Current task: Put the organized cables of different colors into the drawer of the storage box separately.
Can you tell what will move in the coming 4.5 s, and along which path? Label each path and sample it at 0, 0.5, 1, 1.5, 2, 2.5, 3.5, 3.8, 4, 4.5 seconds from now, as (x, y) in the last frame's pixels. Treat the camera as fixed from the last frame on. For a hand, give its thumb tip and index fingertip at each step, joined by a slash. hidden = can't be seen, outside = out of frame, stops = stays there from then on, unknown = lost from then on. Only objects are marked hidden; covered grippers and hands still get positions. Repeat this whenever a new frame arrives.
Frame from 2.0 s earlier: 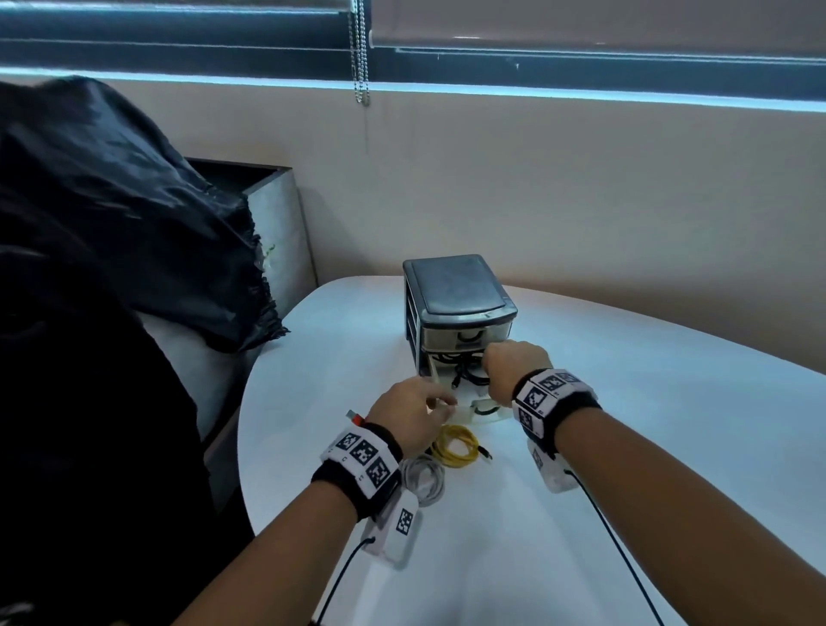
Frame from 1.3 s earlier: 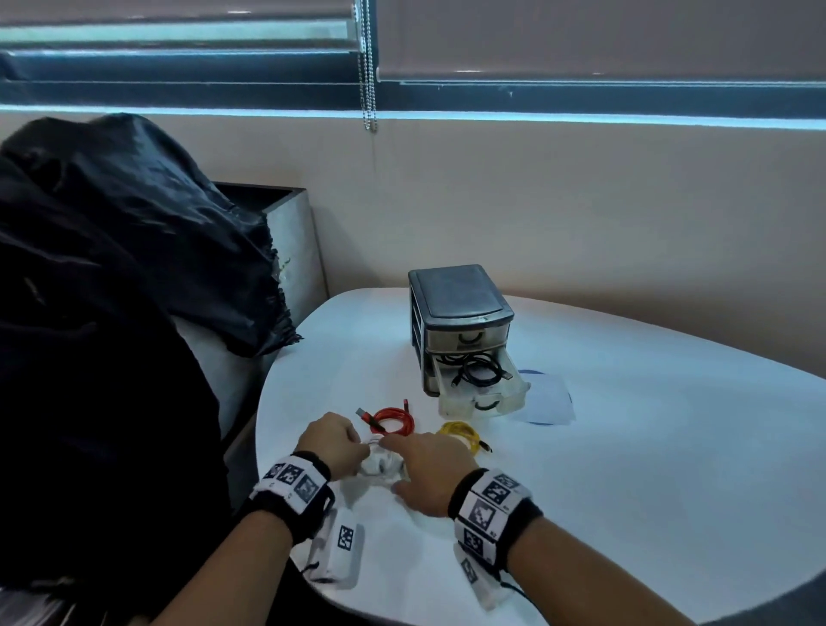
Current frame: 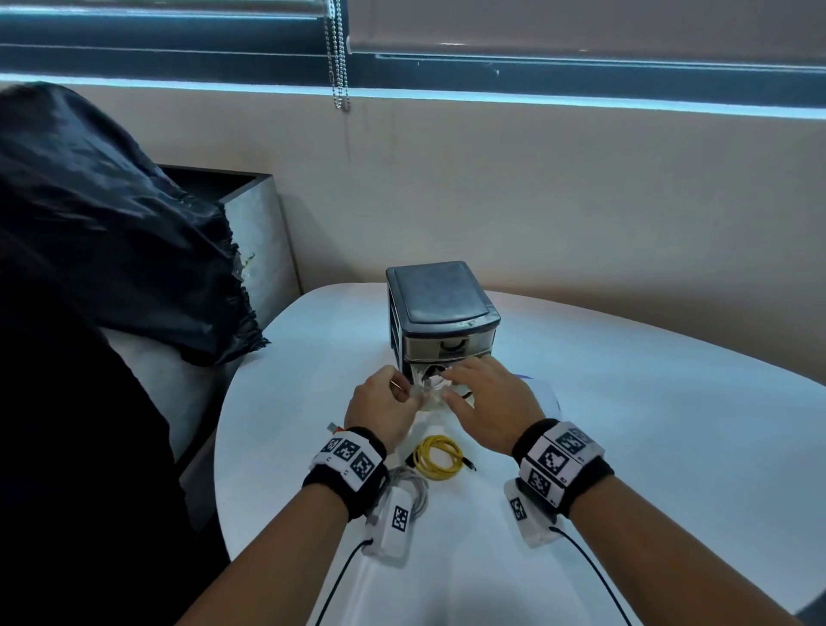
translucent middle drawer: (445, 390) (448, 366) stops
translucent bottom drawer: hidden (447, 388) (456, 388) (454, 385) (474, 400) (466, 427) (440, 425) (439, 423) (443, 422) (462, 419)
coiled yellow cable: (438, 457) (438, 457) (445, 468) (468, 471) (500, 476) (491, 388) (463, 388) (470, 383) (467, 384) (459, 385)
coiled light gray cable: (409, 492) (409, 492) (409, 492) (409, 492) (409, 492) (409, 492) (409, 492) (409, 492) (409, 492) (390, 489)
left hand: (423, 388)/(409, 391) (419, 366)/(409, 398) (452, 406)/(467, 392) (468, 405)/(454, 389) (473, 408)/(466, 420) (444, 433)/(431, 378) (441, 421)/(428, 396) (438, 420)/(429, 396) (436, 420)/(427, 395) (398, 392)/(389, 377)
right hand: (444, 387)/(441, 373) (453, 405)/(452, 410) (458, 476)/(451, 466) (483, 480)/(476, 477) (520, 494)/(516, 490) (505, 408)/(506, 404) (434, 411)/(451, 419) (433, 410)/(449, 418) (428, 417)/(432, 414) (377, 513)/(403, 497)

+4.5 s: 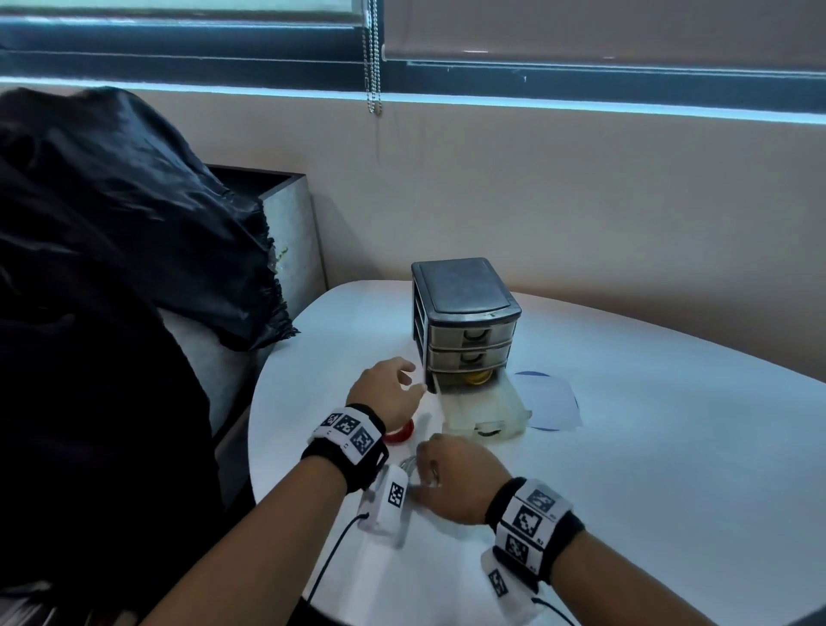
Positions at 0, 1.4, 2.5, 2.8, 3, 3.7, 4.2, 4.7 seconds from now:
coiled light gray cable: (412, 470) (457, 395) (457, 386) stops
coiled red cable: (398, 431) (398, 431) (392, 429) (397, 440) (409, 425) (481, 368) (476, 408) (484, 405)
left hand: (421, 380)/(413, 366) (451, 411)/(443, 367) (393, 442)/(386, 429) (392, 458)/(390, 449) (410, 439)/(408, 400) (475, 431)/(449, 390) (463, 429)/(460, 411) (440, 335)/(445, 308)
right hand: (400, 490)/(424, 477) (448, 403)/(472, 421) (413, 435)/(413, 428) (405, 461)/(396, 434) (418, 425)/(418, 425) (493, 379)/(489, 381) (457, 413)/(463, 415) (484, 419)/(495, 422)

